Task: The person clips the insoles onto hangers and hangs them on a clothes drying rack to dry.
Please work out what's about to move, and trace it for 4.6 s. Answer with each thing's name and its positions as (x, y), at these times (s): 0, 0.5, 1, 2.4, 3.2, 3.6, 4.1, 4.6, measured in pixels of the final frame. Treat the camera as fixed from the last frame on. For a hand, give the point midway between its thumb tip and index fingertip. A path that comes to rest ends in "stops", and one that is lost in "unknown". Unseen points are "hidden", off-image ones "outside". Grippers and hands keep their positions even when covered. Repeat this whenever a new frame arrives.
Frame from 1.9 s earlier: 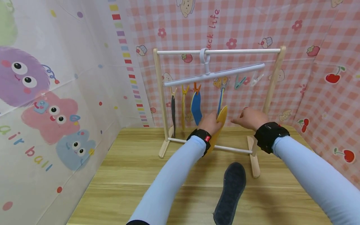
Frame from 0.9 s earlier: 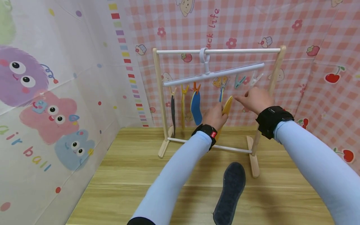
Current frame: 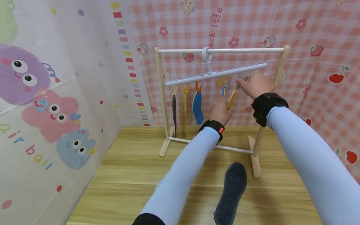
right hand: (239, 87) (238, 75) (238, 78) (237, 84) (237, 86) (237, 86) (236, 86) (236, 94)

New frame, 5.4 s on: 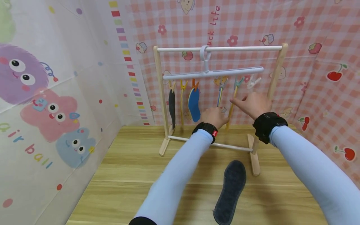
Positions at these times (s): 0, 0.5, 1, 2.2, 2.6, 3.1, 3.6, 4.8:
left hand: (221, 119) (218, 123) (218, 129) (217, 140) (218, 145) (220, 150) (224, 156) (229, 167)
right hand: (233, 104) (234, 112) (235, 122) (238, 139) (238, 144) (238, 149) (238, 152) (240, 156)

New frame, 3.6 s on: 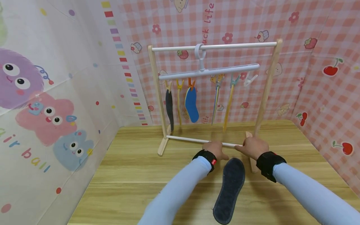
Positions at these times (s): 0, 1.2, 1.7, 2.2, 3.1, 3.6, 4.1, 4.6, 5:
dark gray insole: (231, 189) (231, 189) (230, 190) (230, 189) (228, 187) (225, 183) (221, 176) (221, 168) (221, 159)
left hand: (222, 154) (227, 165) (229, 167) (230, 167) (229, 164) (226, 161) (224, 153) (222, 145) (221, 140)
right hand: (236, 149) (238, 154) (238, 155) (239, 153) (239, 152) (239, 148) (241, 148) (242, 146) (243, 143)

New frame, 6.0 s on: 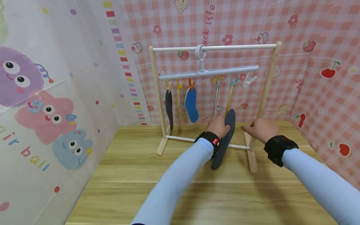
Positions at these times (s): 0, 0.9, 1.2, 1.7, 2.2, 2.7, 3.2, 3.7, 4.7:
dark gray insole: (224, 140) (228, 129) (230, 126) (234, 115) (237, 106) (238, 104) (239, 104) (241, 103) (245, 103)
left hand: (223, 126) (227, 115) (229, 113) (231, 111) (233, 107) (232, 107) (233, 108) (237, 108) (242, 103)
right hand: (244, 132) (243, 114) (244, 109) (245, 98) (247, 87) (245, 83) (248, 81) stops

